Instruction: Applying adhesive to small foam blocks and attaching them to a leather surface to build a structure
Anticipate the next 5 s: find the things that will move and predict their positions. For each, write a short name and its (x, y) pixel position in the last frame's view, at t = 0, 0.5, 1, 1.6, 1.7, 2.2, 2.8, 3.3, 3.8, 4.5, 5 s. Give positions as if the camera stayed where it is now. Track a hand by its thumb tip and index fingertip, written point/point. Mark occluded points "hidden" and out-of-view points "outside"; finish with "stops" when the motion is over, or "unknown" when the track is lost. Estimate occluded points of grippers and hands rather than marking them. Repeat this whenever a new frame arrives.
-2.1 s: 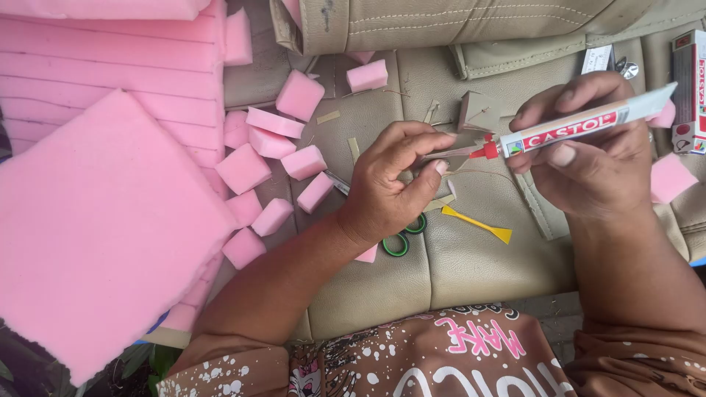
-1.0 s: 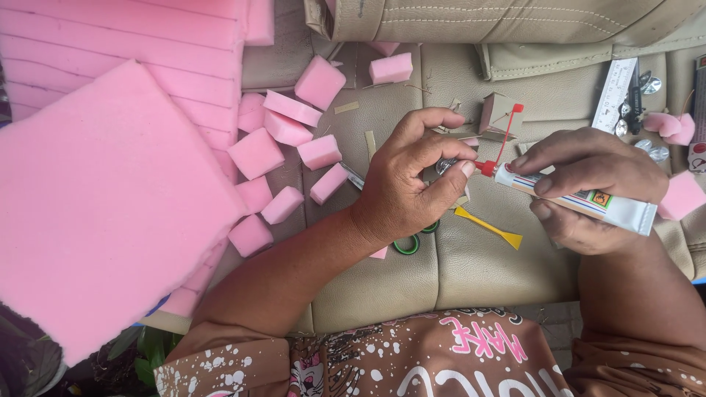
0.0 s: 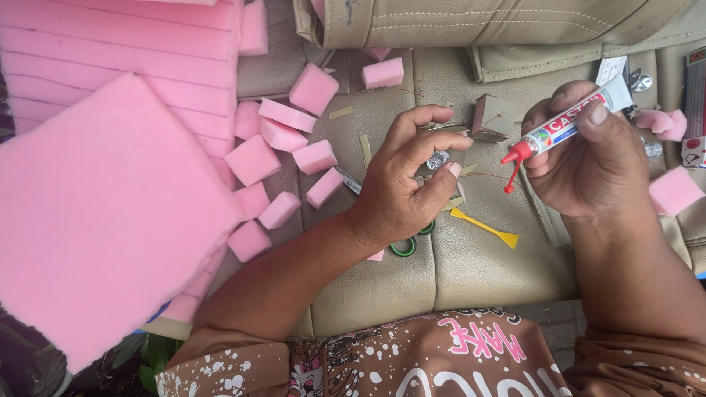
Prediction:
Castol glue tube with red nozzle: (570, 121) (559, 139) (547, 147) (549, 128) (548, 129) (545, 175) (537, 197) (557, 147) (540, 133) (511, 199) (515, 171)
left hand: (448, 165)/(465, 142) (468, 174)/(466, 160) (447, 182)/(456, 182) (432, 176)/(449, 174) (438, 179)/(453, 153) (440, 157)/(443, 148) (433, 165)/(439, 156) (417, 167)/(417, 161) (432, 171)/(429, 168) (428, 175)/(455, 149) (434, 152)/(451, 104)
right hand: (585, 113)/(566, 107) (564, 141)/(557, 126) (548, 153)/(540, 133) (589, 108)/(542, 115) (584, 116)/(539, 123) (533, 204)/(559, 158) (504, 221)/(545, 181) (567, 146)/(559, 137) (576, 110)/(520, 85) (474, 184)/(472, 170) (467, 190)/(491, 174)

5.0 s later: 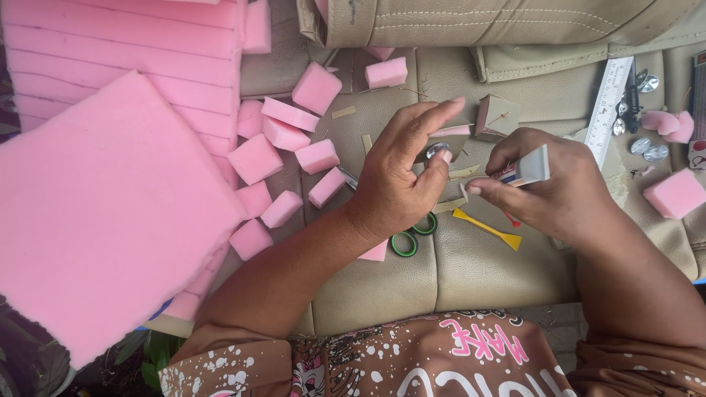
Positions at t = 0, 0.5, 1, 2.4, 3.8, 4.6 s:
Castol glue tube with red nozzle: (521, 171) (576, 168) (588, 165) (573, 175) (602, 170) (479, 198)
leather-covered foam block with crystal button: (445, 144) (460, 151) (471, 156) (471, 150) (480, 152) (474, 160)
left hand: (438, 151)/(456, 103) (458, 166)/(472, 135) (465, 172)/(488, 147) (467, 165)/(480, 142) (459, 165)/(477, 145) (467, 179)/(468, 139)
right hand: (472, 190)/(496, 174) (538, 188)/(569, 155) (542, 176)/(580, 148) (585, 182)/(564, 160) (608, 172)/(586, 156) (506, 155)/(500, 112)

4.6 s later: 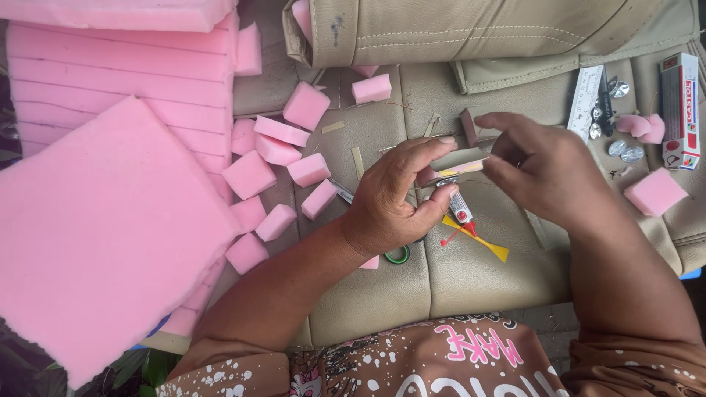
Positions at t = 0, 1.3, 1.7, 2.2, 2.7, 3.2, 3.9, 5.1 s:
leather-covered foam block with crystal button: (452, 168) (458, 180) (459, 183) (453, 180) (458, 168) (459, 169) (464, 169) (462, 163)
left hand: (451, 186)/(448, 148) (456, 192)/(450, 187) (457, 196)/(450, 184) (453, 193)/(449, 186) (448, 176)/(449, 167) (442, 175)/(444, 169) (450, 180)/(453, 154) (458, 189)/(438, 124)
right hand: (488, 163)/(479, 123) (510, 182)/(477, 184) (498, 191)/(465, 191) (468, 218)/(474, 173) (471, 177)/(473, 166) (468, 177)/(471, 169) (473, 192)/(479, 163) (473, 196)/(487, 133)

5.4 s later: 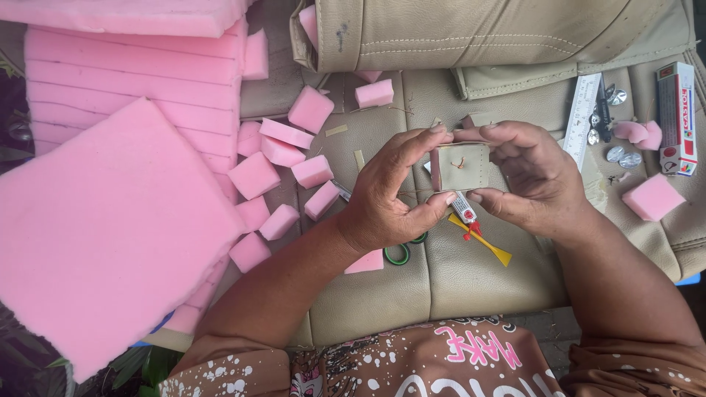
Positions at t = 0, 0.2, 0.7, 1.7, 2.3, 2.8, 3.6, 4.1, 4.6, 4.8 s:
Castol glue tube with red nozzle: (460, 204) (460, 204) (460, 204) (520, 145) (554, 180) (541, 196) (535, 200) (542, 194) (555, 176) (553, 152)
leather-covered foam block with crystal button: (460, 167) (456, 166) (450, 169) (431, 156) (433, 167) (433, 173) (434, 177) (436, 175) (444, 173) (436, 166)
left hand: (454, 190)/(438, 134) (448, 189)/(428, 112) (441, 179)/(439, 134) (429, 162)/(415, 158) (437, 173)/(434, 165) (437, 178)/(439, 161) (445, 178)/(445, 165) (439, 178)/(446, 167) (436, 177)/(439, 164) (429, 171)/(419, 146)
right hand: (477, 199)/(489, 135) (467, 192)/(483, 141) (466, 204)/(471, 147) (502, 182)/(492, 168) (522, 190)/(543, 167) (503, 203)/(523, 183) (498, 205)/(511, 185) (505, 194)/(525, 176) (515, 174)/(539, 161) (513, 175)/(536, 135)

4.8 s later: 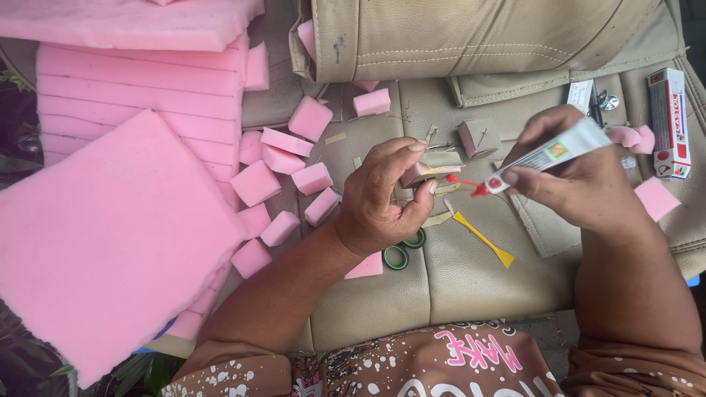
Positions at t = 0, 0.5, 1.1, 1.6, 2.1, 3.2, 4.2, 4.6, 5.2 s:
Castol glue tube with red nozzle: (546, 157) (469, 199) (469, 199) (469, 199) (469, 199) (535, 141) (557, 209) (557, 203) (556, 197)
leather-covered foam block with crystal button: (431, 171) (442, 174) (445, 179) (449, 161) (447, 164) (436, 176) (443, 190) stops
left hand: (425, 176)/(415, 151) (433, 188)/(440, 180) (432, 190)/(458, 196) (442, 183)/(419, 122) (451, 190)/(432, 133) (432, 185)/(443, 163) (450, 203)/(454, 183) (452, 209)/(457, 190) (451, 207)/(454, 190)
right hand: (508, 179)/(528, 140) (471, 217)/(475, 177) (463, 193)/(454, 151) (452, 192)/(463, 131) (457, 194)/(468, 138) (509, 151)/(504, 157) (530, 202)/(562, 181) (522, 193)/(550, 181) (522, 186)/(550, 176)

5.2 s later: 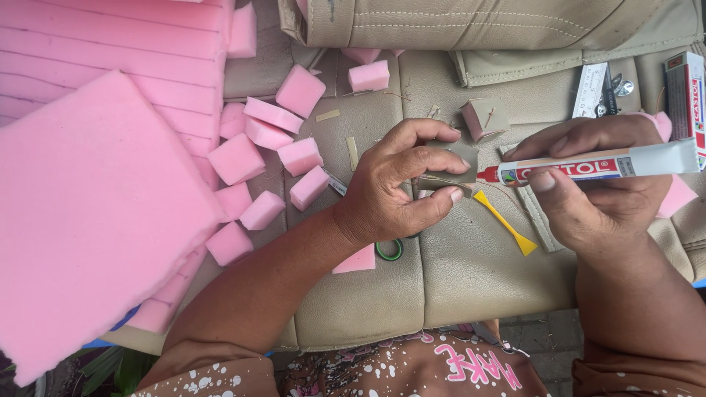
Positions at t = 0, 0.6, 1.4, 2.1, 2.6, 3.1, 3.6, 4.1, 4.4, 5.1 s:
Castol glue tube with red nozzle: (587, 167) (486, 202) (459, 197) (459, 197) (459, 197) (499, 159) (543, 149) (557, 164) (551, 168) (545, 174)
leather-covered foam block with crystal button: (447, 171) (438, 156) (448, 160) (453, 145) (435, 131) (422, 136) (436, 165) (436, 177) stops
left hand: (455, 189)/(460, 168) (448, 175)/(448, 151) (455, 183)/(459, 164) (434, 150)/(420, 97) (437, 157)/(431, 118) (429, 158)/(433, 118) (440, 175)/(454, 149) (438, 170)/(452, 165) stops
right hand: (538, 163)/(572, 150) (470, 195)/(468, 157) (477, 179)/(468, 118) (467, 164)/(464, 113) (461, 198)/(488, 174) (514, 184)/(498, 152) (547, 158)/(568, 134) (527, 175)/(553, 157) (517, 178)/(542, 163) (511, 184)/(539, 165)

